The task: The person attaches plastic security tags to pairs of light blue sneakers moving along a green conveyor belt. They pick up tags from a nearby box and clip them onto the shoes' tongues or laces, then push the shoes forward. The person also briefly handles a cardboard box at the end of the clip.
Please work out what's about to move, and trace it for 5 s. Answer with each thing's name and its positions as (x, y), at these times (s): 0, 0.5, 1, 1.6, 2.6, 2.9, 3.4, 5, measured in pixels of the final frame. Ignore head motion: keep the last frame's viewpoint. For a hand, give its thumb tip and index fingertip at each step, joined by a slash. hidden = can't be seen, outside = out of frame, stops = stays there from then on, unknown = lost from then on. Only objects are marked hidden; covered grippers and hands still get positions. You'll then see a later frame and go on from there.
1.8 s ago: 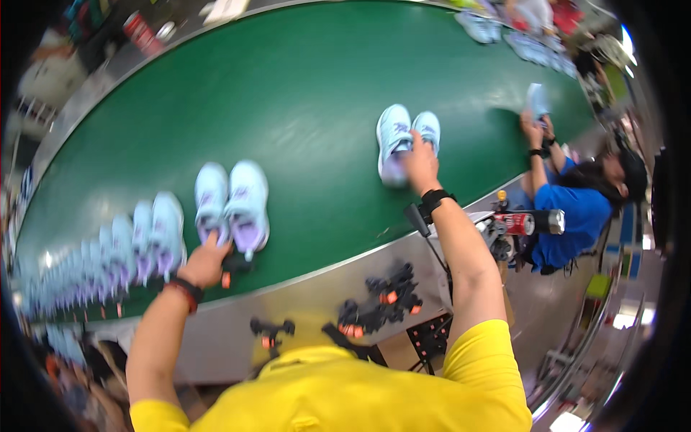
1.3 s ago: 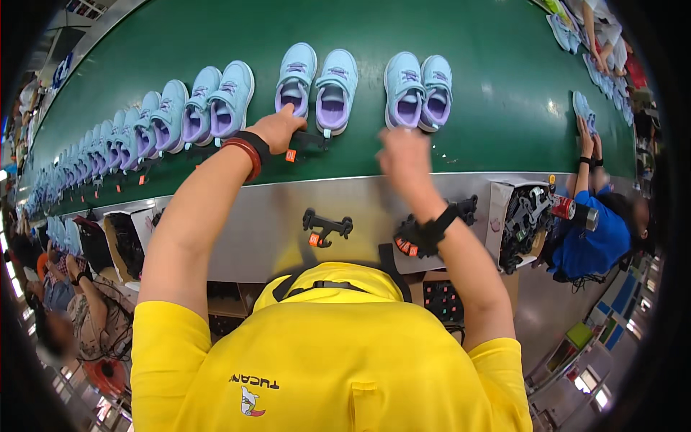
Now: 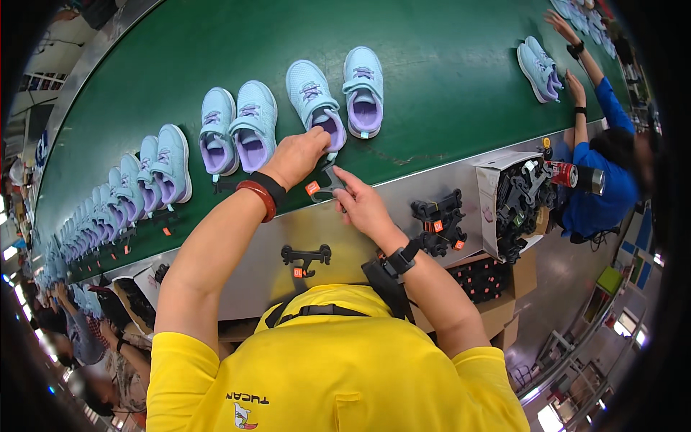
pair of light blue sneakers: (335, 97) (340, 100) (339, 107) (341, 107) (305, 107) (299, 114) stops
pair of light blue sneakers: (540, 70) (540, 70) (540, 70) (540, 70) (540, 70) (523, 62) (517, 75) (422, 91)
black plastic hanger tag with orange label: (330, 184) (337, 163) (340, 154) (340, 154) (302, 175) (294, 186) (303, 184) (293, 172)
left hand: (320, 152)/(323, 142) (316, 168)/(333, 153) (316, 163)/(329, 153) (313, 165)/(327, 154) (282, 181)/(294, 168) (278, 189)/(292, 174) (286, 187)/(296, 172) (381, 127)/(386, 122)
right hand: (339, 190)/(337, 168) (373, 136)/(371, 122) (368, 148)/(369, 141) (367, 143)/(370, 143) (504, 86)/(511, 76) (535, 86)/(540, 78) (516, 93)/(526, 85) (406, 172)/(405, 155)

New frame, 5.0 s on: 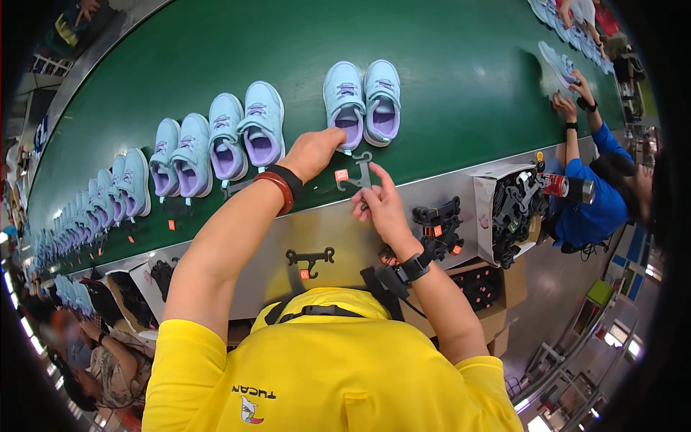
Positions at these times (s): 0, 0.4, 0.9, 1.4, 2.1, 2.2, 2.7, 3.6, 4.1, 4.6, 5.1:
pair of light blue sneakers: (362, 105) (355, 105) (356, 105) (355, 110) (325, 114) (324, 115) (314, 122) stops
pair of light blue sneakers: hidden (519, 83) (519, 83) (519, 83) (519, 83) (519, 83) (507, 87) (377, 114) (389, 119) (391, 110) (389, 109)
black plastic hanger tag with orange label: (360, 177) (344, 179) (345, 164) (351, 156) (317, 175) (315, 176) (307, 188) (306, 176) hidden hidden hidden
black plastic hanger tag with orange label: (310, 259) (310, 259) (310, 259) (310, 259) (310, 259) (310, 259) (310, 259) (310, 259) (339, 253) (393, 169) (375, 179)
left hand: (335, 145)/(341, 139) (330, 150)/(335, 143) (330, 162)/(346, 149) (324, 161)/(338, 154) (301, 173)/(311, 162) (298, 171)/(309, 162) (289, 181)/(303, 170) (286, 176)/(303, 159) (358, 162)/(372, 151) (368, 147)/(370, 140) (366, 147)/(366, 145)
right hand: (360, 194)/(361, 175) (349, 190)/(348, 170) (379, 145)/(379, 134) (379, 154)/(381, 147) (427, 98)/(428, 83) (470, 94)/(477, 81) (505, 115)/(517, 94) (368, 172)/(374, 155) (351, 247)/(352, 239) (395, 175)/(394, 159) (382, 181)/(377, 167)

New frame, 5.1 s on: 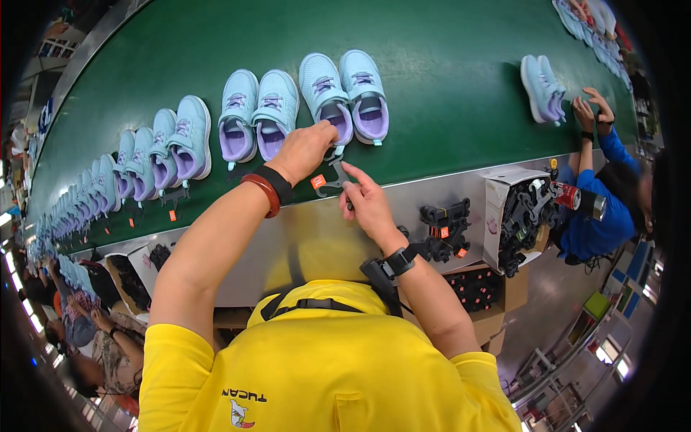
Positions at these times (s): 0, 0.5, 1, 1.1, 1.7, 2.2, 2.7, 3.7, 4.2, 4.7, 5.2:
pair of light blue sneakers: (344, 98) (341, 99) (348, 104) (349, 103) (351, 101) (332, 97) (326, 101) (330, 104) (326, 113) stops
pair of light blue sneakers: (543, 90) (543, 90) (543, 90) (543, 90) (543, 90) (543, 90) (524, 82) (407, 113) stops
black plastic hanger tag with orange label: (336, 181) (346, 160) (350, 155) (351, 155) (347, 154) (326, 163) (321, 167) (327, 159) (327, 159) hidden hidden
bundle of black plastic hanger tags: (384, 258) (384, 258) (384, 258) (384, 258) (384, 258) (384, 258) (384, 258) (440, 236) (397, 241) (389, 221) (429, 230)
left hand: (330, 142)/(331, 139) (325, 159)/(347, 142) (321, 158)/(336, 148) (320, 158)/(335, 148) (320, 158)/(334, 148) (301, 161)/(314, 152) (294, 165)/(311, 157) (291, 169)/(312, 138) (377, 261)/(380, 233) (384, 226)/(386, 209) (422, 224)/(421, 233)
right hand: (346, 183)/(343, 166) (380, 141)/(375, 125) (381, 152)/(380, 147) (380, 150)/(378, 148) (374, 142)/(371, 143) (468, 91)/(474, 71) (520, 115)/(529, 106) (443, 226)/(435, 204) (394, 255)/(405, 207) (395, 230)/(401, 207) (435, 240)/(443, 227)

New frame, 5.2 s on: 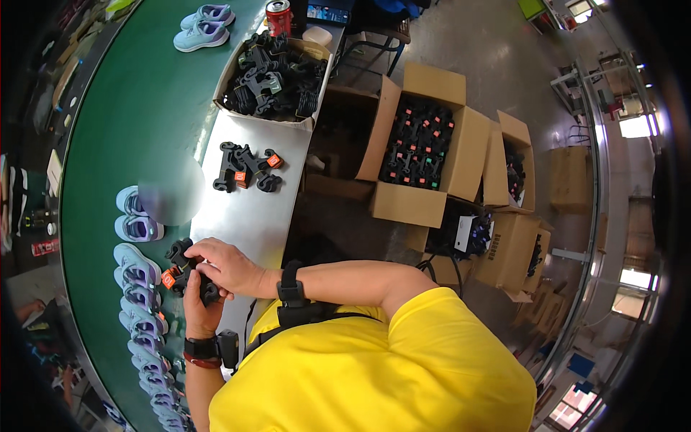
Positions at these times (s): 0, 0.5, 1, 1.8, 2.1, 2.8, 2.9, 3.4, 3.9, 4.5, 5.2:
pair of light blue sneakers: (140, 214) (140, 214) (140, 214) (140, 214) (140, 214) (140, 214) (140, 214) (140, 214) (140, 214) (140, 214) (135, 271)
bundle of black plastic hanger tags: (188, 271) (231, 253) (270, 242) (264, 229) (269, 225) (238, 218) (230, 225) (239, 244) (248, 246) stops
black plastic hanger tag with orange label: hidden hidden hidden hidden hidden hidden hidden hidden (208, 240) (186, 228) (202, 205)
left hand: (189, 271)/(208, 268) (232, 258)/(240, 263) (277, 265)/(271, 251) (264, 249)/(248, 236) (262, 246)/(251, 237) (224, 266)/(212, 233) (210, 272)/(200, 247) (201, 288)/(195, 274) (197, 304)/(193, 295) (169, 293)/(168, 287) (152, 260)/(151, 254)
right hand: (202, 267)/(192, 255) (240, 253)/(239, 250) (272, 220)/(271, 225) (303, 190)/(306, 196) (289, 204)/(291, 210) (231, 226)/(234, 227) (224, 239)/(229, 232) (216, 247)/(218, 245) (213, 240)/(210, 233) (191, 227)/(193, 228) (217, 207)/(208, 213)

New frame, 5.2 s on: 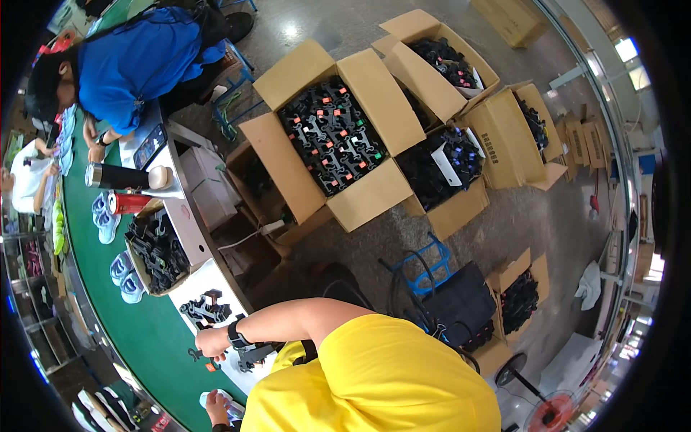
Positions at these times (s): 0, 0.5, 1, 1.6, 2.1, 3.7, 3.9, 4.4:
pair of light blue sneakers: (221, 405) (238, 413) (238, 413) (244, 414) (244, 418) (242, 428) (251, 426) (253, 428)
pair of light blue sneakers: (126, 276) (126, 276) (126, 276) (126, 276) (126, 276) (126, 276) (126, 276) (140, 334)
black plastic hanger tag with orange label: (204, 357) (243, 398) (255, 423) (271, 424) (275, 429) (263, 429) (278, 427) (282, 427)
left hand: (220, 396)/(217, 391) (276, 419)/(273, 416) outside outside outside outside/(258, 431) outside/(274, 431) outside/(276, 431)
right hand: (212, 351)/(213, 357) (244, 396)/(239, 398) (253, 429)/(250, 424) (268, 431)/(263, 426) outside/(267, 431) (240, 429)/(239, 431) (198, 407)/(195, 412) (161, 322)/(152, 321)

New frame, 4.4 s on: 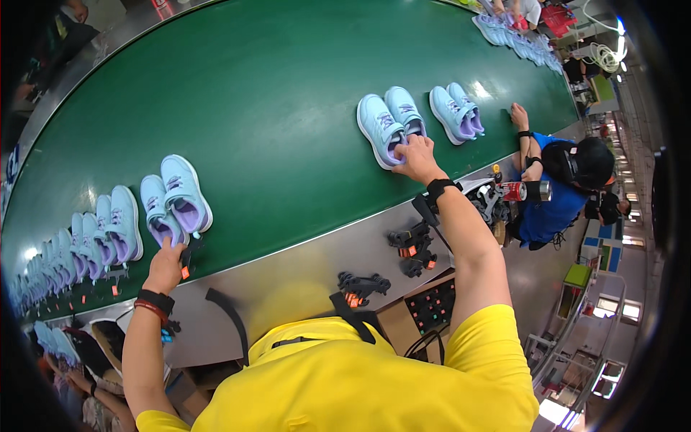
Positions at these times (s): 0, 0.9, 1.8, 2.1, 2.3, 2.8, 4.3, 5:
pair of light blue sneakers: (391, 126) (267, 160) (264, 163) (259, 164) (259, 165) (261, 165) (234, 178) (229, 183)
pair of light blue sneakers: (457, 112) (457, 112) (457, 112) (457, 112) (457, 112) (457, 112) (457, 112) (423, 122)
bundle of black plastic hanger tags: (362, 287) (365, 279) stops
black plastic hanger tag with orange label: hidden hidden (305, 233) (292, 225) (293, 221) (281, 238) (260, 227) (241, 237)
left hand: (178, 260)/(183, 250) (257, 229)/(260, 207) (266, 215)/(268, 208) (265, 214)/(267, 207) (264, 213)/(266, 206) (263, 215)/(266, 209) (246, 237)/(251, 219) (228, 245)/(234, 231)
right hand: (394, 169)/(397, 153) (378, 279)/(371, 264) (316, 238)/(310, 227) (299, 230)/(295, 212) (300, 229)/(296, 210) (288, 235)/(284, 227) (274, 198)/(263, 194) (420, 159)/(427, 143)

